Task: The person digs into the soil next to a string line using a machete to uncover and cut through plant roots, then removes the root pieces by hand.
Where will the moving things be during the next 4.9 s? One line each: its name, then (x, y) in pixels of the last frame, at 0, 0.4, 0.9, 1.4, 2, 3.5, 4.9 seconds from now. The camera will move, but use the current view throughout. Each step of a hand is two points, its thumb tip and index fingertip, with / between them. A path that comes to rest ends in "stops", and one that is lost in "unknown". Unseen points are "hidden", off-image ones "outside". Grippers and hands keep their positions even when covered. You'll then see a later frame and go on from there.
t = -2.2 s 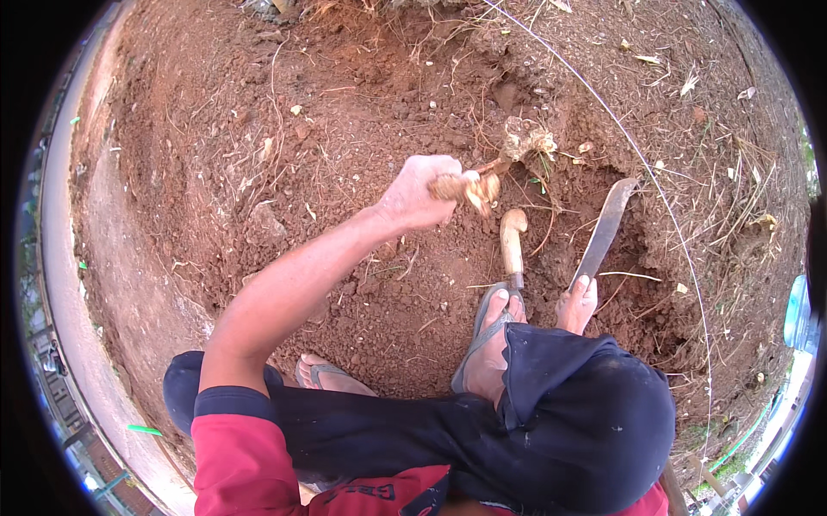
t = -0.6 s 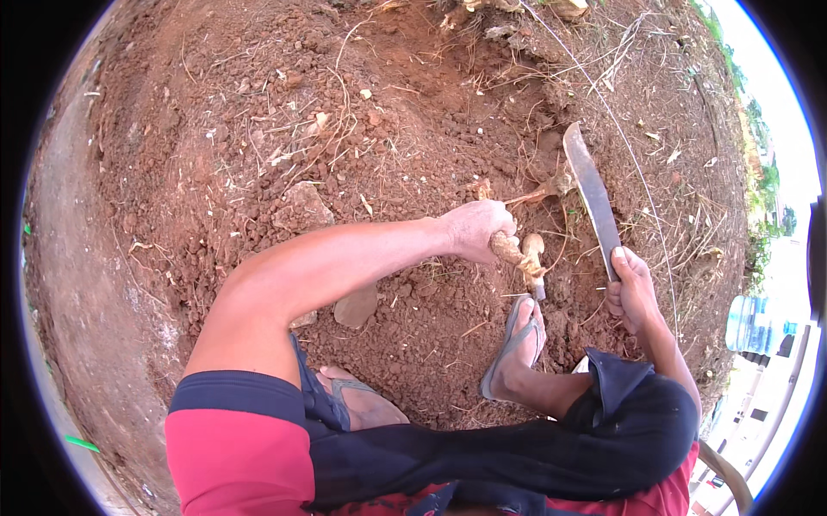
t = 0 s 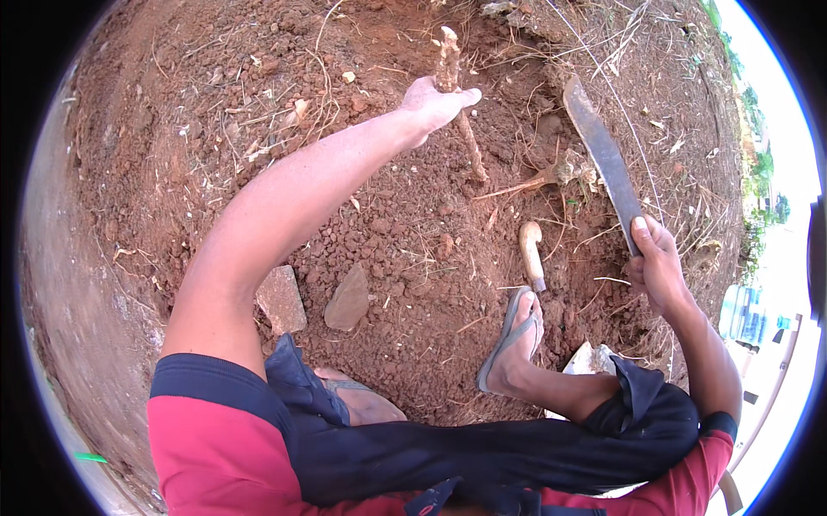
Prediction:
machete: (607, 157) (585, 131) (527, 103) (491, 43) (657, 42) (491, 126) (699, 84)
long thick bent root: (459, 111) (491, 137) (504, 226) stops
left hand: (482, 112)/(458, 116) (489, 176)/(484, 156) (461, 248)/(491, 205) (453, 217)/(459, 170) (402, 95)/(387, 99) (348, 68)/(339, 61) (344, 84)/(337, 75)
right hand: (635, 217)/(632, 236) (615, 181)/(616, 199) (579, 147)/(580, 175) (548, 100)/(545, 132) (560, 136)/(568, 138) (516, 166)/(521, 174) (681, 98)/(663, 84)

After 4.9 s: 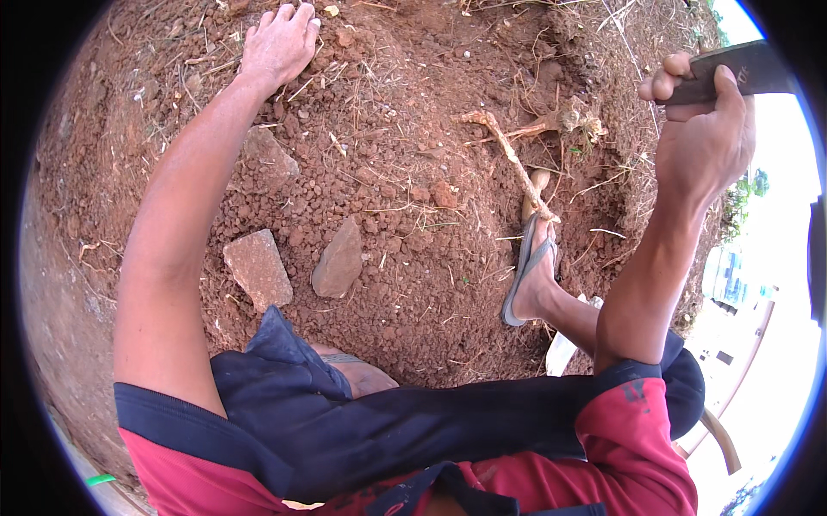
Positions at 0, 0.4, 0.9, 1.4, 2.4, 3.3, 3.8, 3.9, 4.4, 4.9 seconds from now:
machete: (749, 68) (487, 130) (493, 83) (616, 84) (695, 53) (485, 61) (760, 116) hidden (583, 127) (543, 118)
long thick bent root: (513, 157) (513, 157) (513, 157) (513, 157) (513, 157) (513, 157) (513, 157) (513, 157) (513, 157) (376, 178)
left hand: (322, 19)/(314, 11) (319, 23)/(311, 14) (316, 31)/(312, 22) (298, 28)/(294, 20) (290, 26)/(284, 15) (282, 23)/(274, 10) (376, 62)/(376, 37) (394, 99)/(399, 70) (496, 162)/(514, 135) (284, 174)/(299, 146)
right hand: (732, 74)/(712, 55) (505, 157)/(516, 156) (514, 146)/(528, 145) (534, 135)/(548, 129) (581, 89)/(584, 97) (524, 113)/(530, 118) unknown

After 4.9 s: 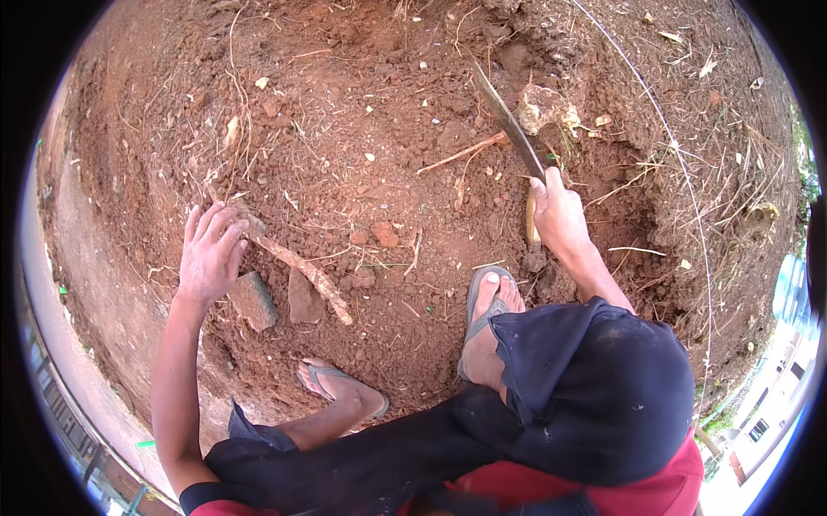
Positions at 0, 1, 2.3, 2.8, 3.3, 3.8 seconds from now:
machete: (510, 125) (528, 125) (446, 183) (428, 190) (439, 186) (616, 173)
long thick bent root: (282, 252) (309, 248) (306, 246) (297, 253) (299, 249) (285, 246)
left hand: (244, 244)/(249, 223) (284, 216)/(281, 194) (284, 211)/(283, 189) (281, 216)/(276, 192) (284, 212)/(275, 185) (445, 191)/(452, 157)
right hand: (535, 183)/(547, 182) (554, 171)/(570, 175) (479, 222)/(492, 217) (466, 219)/(481, 210) (477, 226)/(486, 220) (590, 229)/(584, 228)

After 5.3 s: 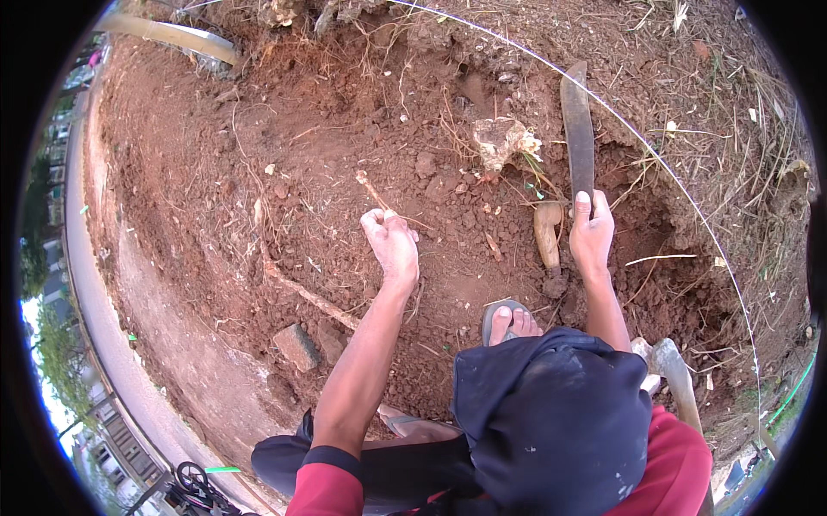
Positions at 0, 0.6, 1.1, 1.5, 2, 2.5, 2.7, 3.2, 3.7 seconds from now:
machete: (579, 139) (555, 202) (425, 233) (443, 134) (529, 208) (580, 201) (605, 197) (621, 173) (594, 193)
short thin root piece: (385, 206) (371, 255) (372, 286) hidden hidden hidden hidden hidden hidden
left hand: (389, 211)/(385, 213) (372, 255)/(384, 247) (344, 266)/(375, 280) (244, 294)/(226, 302) (510, 162)/(472, 115) (542, 123)/(505, 82) (540, 125)/(511, 86) (549, 108)/(489, 77) (546, 112)/(494, 79)
right hand: (581, 191)/(578, 197) (537, 264)/(539, 254) (462, 261)/(476, 256) (456, 212)/(470, 211) (538, 262)/(543, 263) (570, 250)/(567, 253) (586, 239)/(579, 246) (603, 224)/(595, 232) (581, 243)/(577, 250)

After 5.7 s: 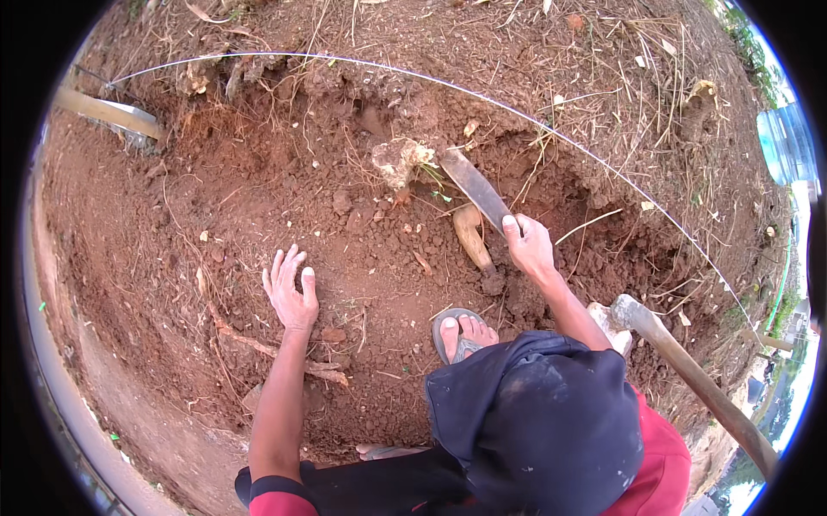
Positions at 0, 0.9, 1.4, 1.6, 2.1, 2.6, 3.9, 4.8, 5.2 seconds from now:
machete: (479, 190) (479, 174) (500, 183) (526, 208) (481, 180) (567, 65) (625, 124) (446, 147) (448, 146)
right hand: (505, 217)/(511, 231) (507, 211)/(518, 223) (531, 214)/(537, 236) (552, 233)/(562, 251) (509, 207)/(518, 234) (569, 126)/(571, 137) (562, 158)/(560, 167) (477, 189)/(494, 189) (476, 193)/(492, 191)

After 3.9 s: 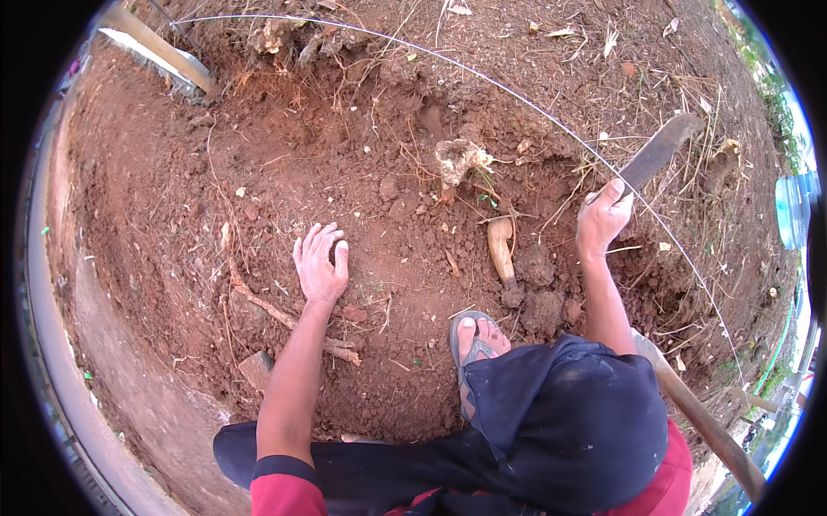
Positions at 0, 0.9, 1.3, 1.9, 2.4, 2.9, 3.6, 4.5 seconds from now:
machete: (650, 157) (485, 155) (487, 154) (516, 182) (633, 119) (554, 138) (516, 156) (524, 136)
right hand: (589, 180)/(586, 190) (508, 198)/(523, 201) (506, 202)/(520, 202) (547, 212)/(560, 225) (590, 174)/(590, 180) (560, 183)/(565, 186) (525, 200)/(533, 197) (551, 179)/(565, 183)

